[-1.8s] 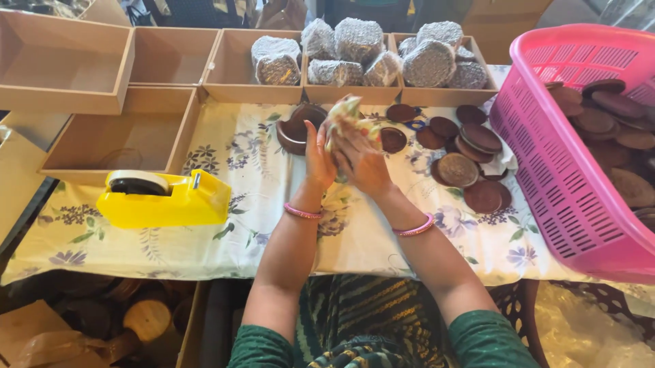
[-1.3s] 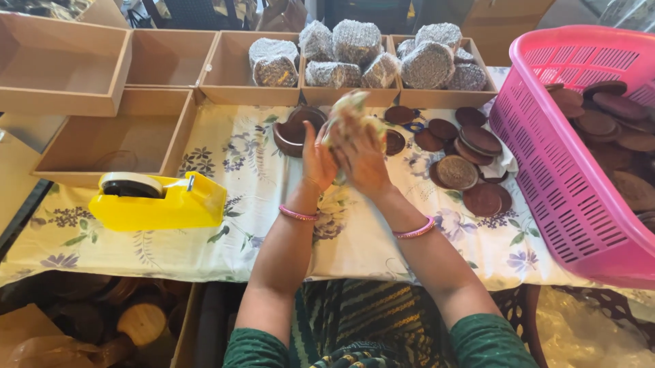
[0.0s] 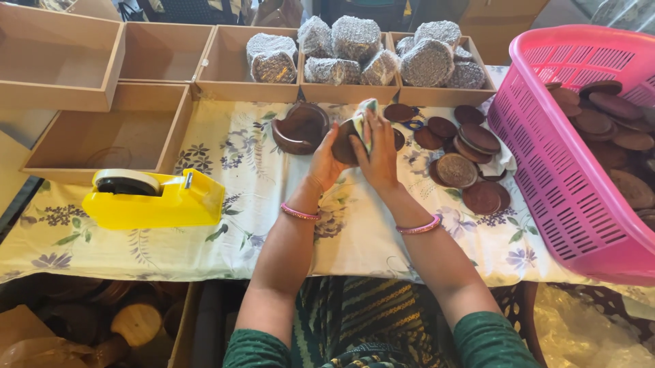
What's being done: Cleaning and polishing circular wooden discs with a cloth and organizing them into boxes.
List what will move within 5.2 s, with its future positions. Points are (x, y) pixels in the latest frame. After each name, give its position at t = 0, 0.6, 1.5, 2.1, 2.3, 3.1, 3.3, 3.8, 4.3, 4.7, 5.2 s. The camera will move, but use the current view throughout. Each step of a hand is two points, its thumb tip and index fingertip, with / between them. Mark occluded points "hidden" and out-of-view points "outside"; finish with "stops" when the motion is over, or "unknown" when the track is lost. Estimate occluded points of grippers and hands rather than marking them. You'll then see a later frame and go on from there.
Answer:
pale floral polishing cloth: (363, 116) (349, 113) (360, 107) (353, 107) (334, 120) (359, 110) (337, 118) (348, 113) (352, 112) (340, 121) (343, 121)
round brown wooden disc: (348, 143) (339, 144) (339, 144) (330, 125) (339, 124) (339, 128) (342, 128) (336, 135) (340, 130) (343, 125) (328, 121)
left hand: (330, 125)/(351, 124) (313, 120)/(349, 111) (321, 124)/(345, 118) (311, 119)/(330, 109) (312, 123)/(329, 114) (320, 122)/(337, 115) (315, 122)/(334, 118) (319, 122)/(338, 118) (314, 121)/(343, 116) (304, 121)/(338, 117) (303, 119)/(328, 114)
right hand: (352, 137)/(367, 110) (332, 156)/(345, 113) (344, 137)/(349, 112) (339, 140)/(337, 115) (327, 154)/(321, 129) (346, 141)/(343, 115) (335, 158)/(324, 134) (341, 149)/(332, 126) (345, 147)/(336, 125) (338, 154)/(326, 134) (339, 152)/(329, 136)

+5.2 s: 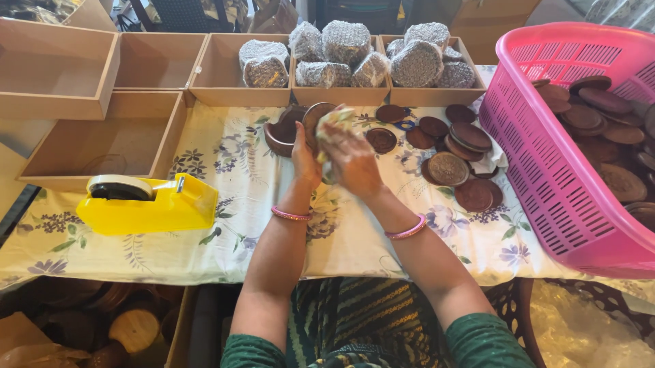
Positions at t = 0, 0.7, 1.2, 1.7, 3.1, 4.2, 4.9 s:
left hand: (295, 124)/(320, 118) (306, 124)/(325, 120) (313, 125)/(331, 121) (295, 123)/(320, 117) (296, 123)/(328, 120) (281, 125)/(313, 116) (296, 124)/(328, 120)
right hand: (332, 155)/(321, 140) (330, 155)/(324, 134) (326, 155)/(322, 129) (328, 164)/(325, 156) (318, 161)/(312, 137) (330, 150)/(324, 135) (324, 159)/(315, 141)

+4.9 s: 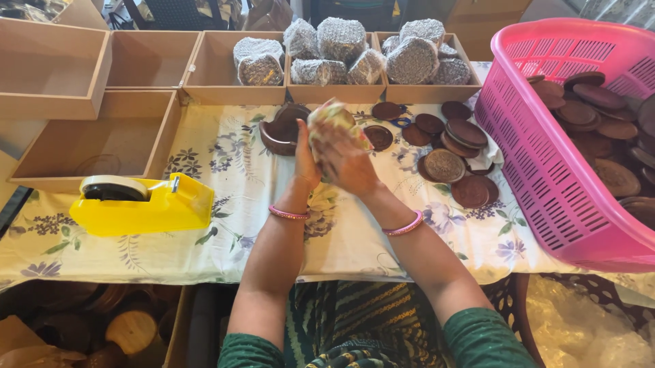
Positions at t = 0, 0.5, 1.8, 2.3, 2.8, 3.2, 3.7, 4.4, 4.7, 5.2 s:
pale floral polishing cloth: (332, 122) (344, 109) (331, 121) (348, 108) (347, 113) (349, 109) (340, 119) (335, 121) (332, 122) (344, 128)
left hand: (296, 122)/(328, 118) (301, 123)/(331, 116) (282, 122)/(319, 110) (301, 123)/(332, 114) (292, 120)/(323, 109) (297, 122)/(329, 113) (289, 120)/(322, 107) (295, 120)/(329, 111) (299, 120)/(331, 112) (312, 128)/(328, 123)
right hand: (324, 157)/(315, 138) (333, 144)/(330, 117) (316, 159)/(316, 141) (335, 142)/(332, 118) (339, 143)/(336, 119) (339, 147)/(331, 123) (334, 150)/(325, 130) (330, 154)/(321, 135) (326, 157)/(318, 136) (339, 139)/(342, 124)

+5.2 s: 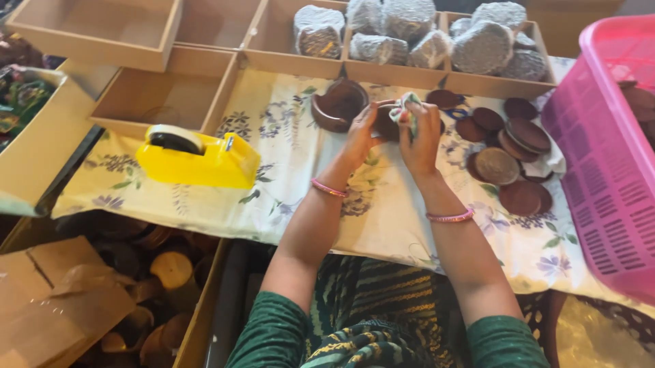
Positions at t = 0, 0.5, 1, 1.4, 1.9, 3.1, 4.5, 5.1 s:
pale floral polishing cloth: (407, 109) (397, 98) (391, 104) (390, 108) (517, 95) (419, 106) (412, 94) (401, 98)
round brown wooden disc: (389, 121) (381, 120) (342, 100) (343, 104) (353, 110) (347, 106) stops
round brown wooden disc: (528, 135) (528, 135) (528, 135) (528, 135) hidden (401, 121) (388, 117) (385, 117)
left hand: (373, 105)/(390, 102) (377, 107)/(387, 96) (345, 102)/(324, 77) (352, 101)/(315, 89) (343, 115)/(333, 94) (387, 105)/(406, 98) (373, 102)/(395, 98) (374, 102)/(394, 105)
right hand: (400, 121)/(407, 105) (396, 124)/(396, 98) (397, 128)/(388, 109) (397, 131)/(387, 112) (494, 107)/(499, 95) (413, 120)/(423, 104) (400, 121)/(397, 108) (392, 133)/(388, 113)

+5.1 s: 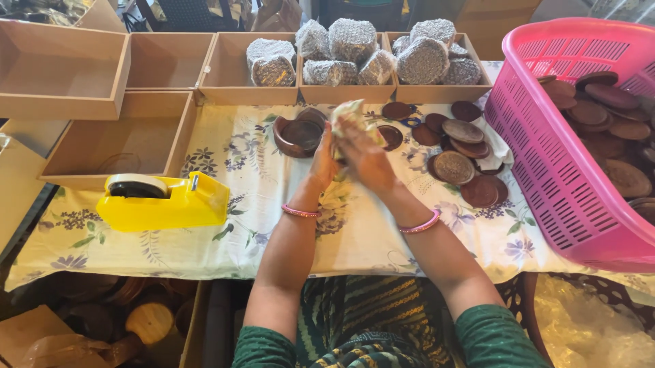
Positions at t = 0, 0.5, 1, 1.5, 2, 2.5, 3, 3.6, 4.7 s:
pale floral polishing cloth: (348, 118) (358, 117) (340, 131) (348, 119) (356, 116) (358, 120) (334, 122) (348, 114) (330, 135)
round brown wooden disc: (338, 136) (336, 136) (325, 125) (330, 128) (335, 132) (345, 140) (323, 135) (337, 141) (321, 125)
left hand: (324, 124)/(344, 124) (314, 124)/(337, 117) (306, 124)/(326, 117) (324, 131)/(334, 124) (313, 124)/(332, 118) (327, 125)/(346, 124) (310, 120)/(335, 113) (317, 122)/(347, 118) (294, 123)/(325, 116)
right hand: (345, 151)/(338, 133) (349, 144)/(346, 133) (338, 154)/(332, 146) (342, 146)/(337, 136) (347, 141)/(345, 129) (359, 135)/(365, 112) (331, 157)/(327, 136) (347, 144)/(345, 119) (330, 164)/(324, 152)

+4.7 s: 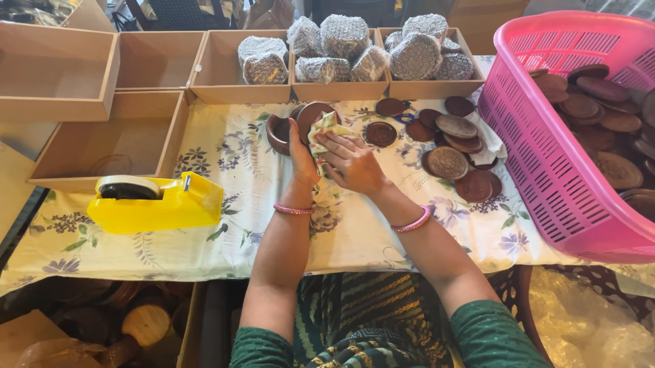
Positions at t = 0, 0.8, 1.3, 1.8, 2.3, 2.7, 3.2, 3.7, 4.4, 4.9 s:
pale floral polishing cloth: (326, 132) (342, 112) (343, 110) (339, 118) (338, 115) (353, 110) (327, 138) (335, 124) (332, 120) (336, 116)
round brown wooden disc: (316, 122) (326, 127) (338, 143) (328, 135) (317, 126) (341, 143) (337, 130) (331, 130) (322, 131) (329, 138)
left hand: (289, 120)/(321, 112) (309, 119)/(332, 112) (322, 124)/(347, 123) (311, 121)/(339, 118) (293, 119)/(318, 111) (330, 123)/(350, 125) (299, 121)/(328, 122) (303, 123)/(335, 117) (303, 119)/(331, 115) (309, 118)/(337, 109)
right hand: (327, 161)/(321, 149) (342, 145)/(335, 128) (339, 142)/(339, 115) (336, 147)/(333, 121) (333, 144)/(331, 126) (342, 137)/(355, 109) (331, 167)/(323, 147) (323, 161)/(324, 142) (327, 151)/(326, 140) (333, 148)/(330, 135)

